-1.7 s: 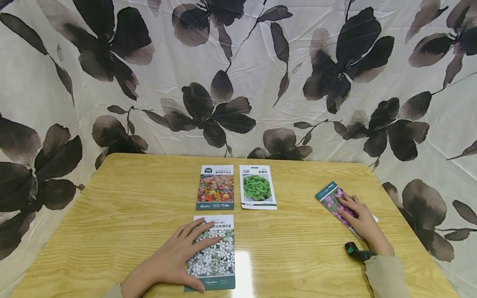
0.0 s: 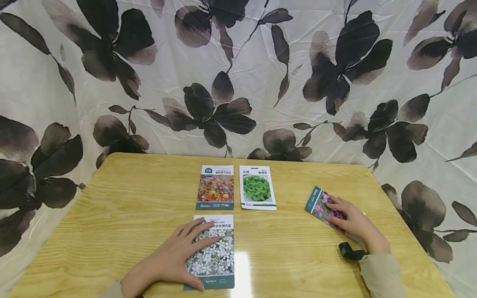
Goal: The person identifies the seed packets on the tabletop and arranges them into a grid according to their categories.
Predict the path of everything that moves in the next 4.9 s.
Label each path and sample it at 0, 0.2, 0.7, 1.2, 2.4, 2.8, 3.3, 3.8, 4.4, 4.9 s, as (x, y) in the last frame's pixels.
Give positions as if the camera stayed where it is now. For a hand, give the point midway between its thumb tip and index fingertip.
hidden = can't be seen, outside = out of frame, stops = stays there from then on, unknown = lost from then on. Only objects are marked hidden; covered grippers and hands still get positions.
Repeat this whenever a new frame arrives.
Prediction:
pink-purple flower seed packet: (335, 212) (335, 212) (335, 211) (334, 213) (324, 219) (322, 222) (318, 226) (314, 232) (310, 238) (304, 244)
right hand: (316, 209) (316, 209) (313, 207) (313, 210) (309, 215) (305, 221) (301, 227) (297, 232) (293, 240) (288, 248)

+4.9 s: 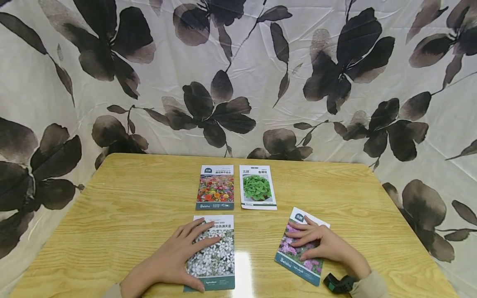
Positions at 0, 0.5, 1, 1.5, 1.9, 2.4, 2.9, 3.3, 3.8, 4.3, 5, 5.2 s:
pink-purple flower seed packet: (304, 244) (297, 249) (289, 252) (279, 254) (274, 254) (273, 253) (272, 253) (270, 250) (268, 250) stops
right hand: (288, 248) (282, 254) (274, 259) (264, 263) (260, 263) (253, 245) (253, 252) (252, 257) (251, 257) stops

